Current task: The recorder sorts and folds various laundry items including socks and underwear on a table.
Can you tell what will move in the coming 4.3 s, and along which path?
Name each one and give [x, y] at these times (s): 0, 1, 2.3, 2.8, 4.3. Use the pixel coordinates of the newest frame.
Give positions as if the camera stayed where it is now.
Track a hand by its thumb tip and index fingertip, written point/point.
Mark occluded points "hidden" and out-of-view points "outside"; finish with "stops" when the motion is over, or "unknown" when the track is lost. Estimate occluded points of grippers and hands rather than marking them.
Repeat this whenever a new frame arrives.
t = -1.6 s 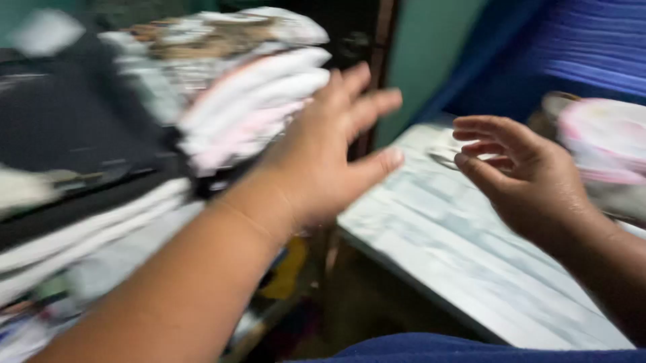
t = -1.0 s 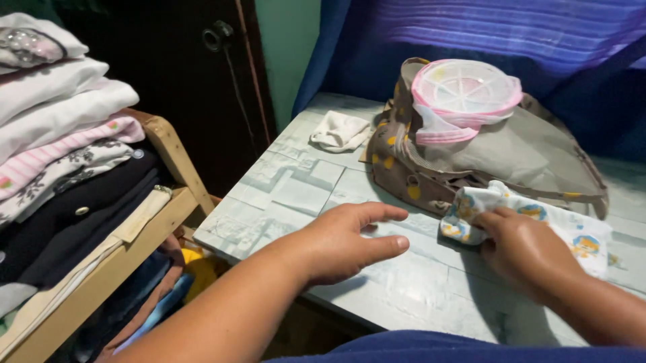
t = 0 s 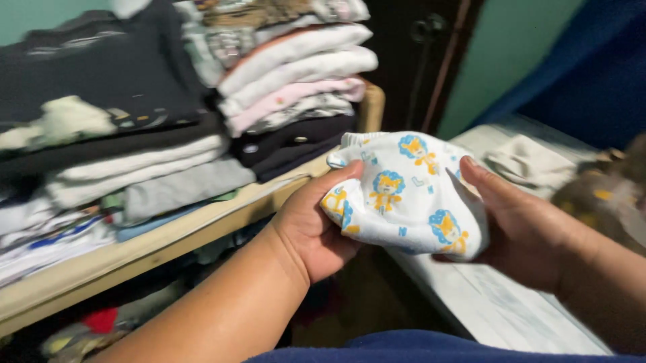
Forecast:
white lion-print garment: [406, 195] outside outside hidden hidden
white socks: [530, 164] hidden hidden hidden [453, 227]
left hand: [354, 163]/[384, 163] outside [202, 16]/outside [423, 147]/[416, 87] [448, 208]/[441, 235]
right hand: [469, 168]/[440, 187] outside [269, 25]/[263, 40] [494, 165]/[487, 166] [459, 205]/[454, 200]

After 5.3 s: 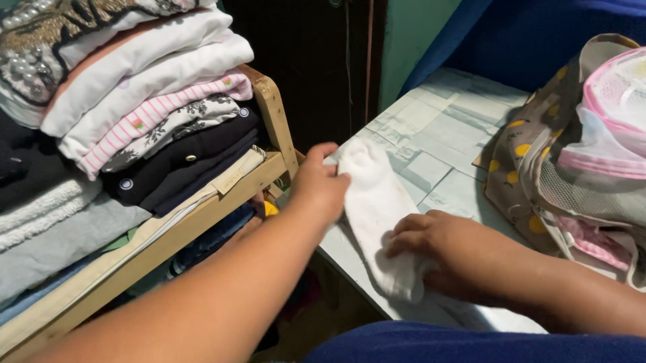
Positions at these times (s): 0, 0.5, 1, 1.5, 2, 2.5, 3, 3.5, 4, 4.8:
white socks: [382, 217] [392, 204] [386, 204] [375, 202] [372, 199] [375, 196] [367, 196] [382, 180] [355, 205] [385, 203]
left hand: [350, 177]/[339, 149] [389, 240]/[382, 223] [360, 192]/[372, 208] [361, 210]/[342, 197] [361, 229]/[353, 218] [349, 194]/[340, 204] [346, 194]/[330, 190] [355, 168]/[364, 171] [358, 173]/[346, 182] [358, 168]/[354, 189]
right hand: [432, 278]/[387, 257] [402, 198]/[397, 191] [398, 197]/[401, 187] [397, 249]/[376, 204] [402, 228]/[386, 213] [393, 192]/[389, 161] [390, 214]/[377, 190] [400, 172]/[371, 183] [375, 203]/[375, 186] [422, 164]/[410, 164]

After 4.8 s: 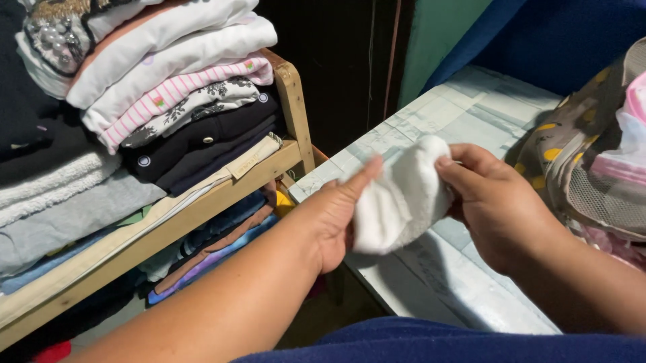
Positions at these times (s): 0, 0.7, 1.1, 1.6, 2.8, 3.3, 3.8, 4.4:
left hand: [376, 160]/[369, 182] [382, 209]/[377, 215] [369, 189]/[376, 195] [368, 187]/[360, 181] [375, 201]/[372, 191] [368, 185]/[377, 176] [362, 170]/[386, 172] [382, 173]/[403, 181]
right hand: [443, 160]/[429, 160] [403, 222]/[422, 195] [391, 219]/[380, 210] [402, 213]/[401, 220] [414, 188]/[398, 187] [405, 201]/[400, 187] [412, 180]/[399, 180] [419, 166]/[390, 181]

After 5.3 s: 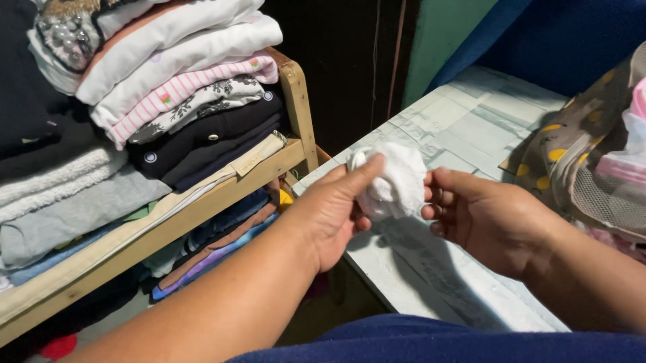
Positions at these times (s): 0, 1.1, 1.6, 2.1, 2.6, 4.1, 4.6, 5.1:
white socks: [390, 182] [426, 196] [368, 173] [398, 182] [399, 168] [393, 184] [407, 200] [411, 226]
left hand: [376, 156]/[382, 170] [423, 209]/[421, 178] [351, 164]/[332, 157] [383, 187]/[377, 170] [316, 172]/[310, 162] [302, 157]/[313, 154] [310, 153]/[322, 161] [385, 218]/[389, 183]
right hand: [441, 168]/[428, 186] [426, 199]/[442, 176] [396, 216]/[403, 215] [454, 149]/[436, 141] [511, 151]/[504, 137] [460, 163]/[456, 176] [470, 182]/[471, 199] [446, 250]/[444, 235]

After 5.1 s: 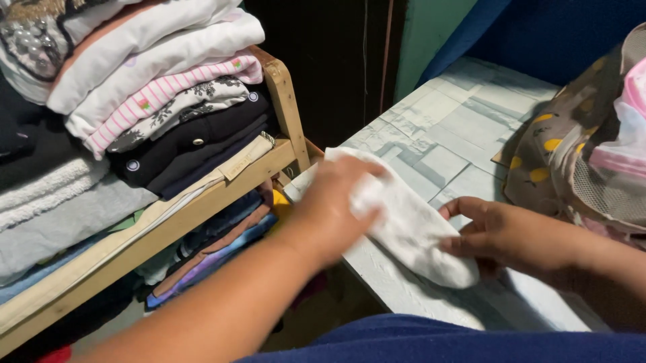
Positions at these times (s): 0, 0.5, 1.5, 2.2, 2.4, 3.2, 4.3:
white socks: [404, 220] [368, 187] [368, 185] [371, 185] [377, 188] [370, 184] [399, 191]
left hand: [378, 212]/[381, 177] [394, 222]/[393, 227] [373, 199]/[362, 207] [383, 222]/[369, 208] [381, 223]/[366, 211] [358, 184]/[339, 188] [383, 146]/[387, 158]
right hand: [439, 243]/[437, 229] [434, 215]/[427, 159] [383, 194]/[384, 199] [389, 226]/[386, 200] [379, 224]/[390, 202] [389, 201]/[377, 191] [399, 166]/[364, 179]

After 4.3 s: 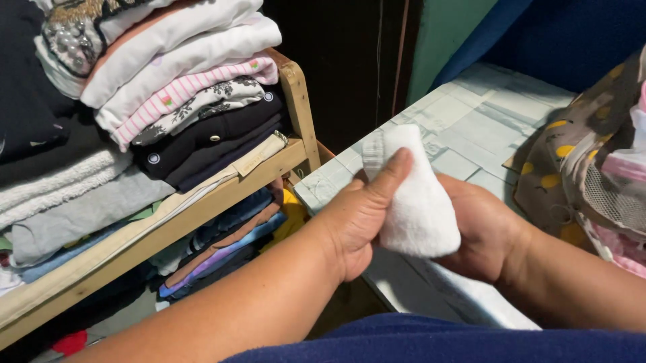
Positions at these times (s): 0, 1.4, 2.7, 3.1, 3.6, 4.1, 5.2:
white socks: [414, 197] [410, 200] [409, 214] [387, 220] [376, 207] [382, 211] [399, 190]
left hand: [400, 152]/[402, 162] [408, 195]/[401, 172] [427, 187]/[403, 183] [361, 186]/[354, 185] [341, 167]/[377, 166] [357, 171]/[384, 176] [360, 158]/[384, 171]
right hand: [415, 172]/[379, 183] [417, 173]/[413, 193] [408, 205]/[408, 205] [395, 212]/[404, 205] [409, 231]/[395, 208] [406, 212]/[389, 213] [434, 172]/[407, 173]

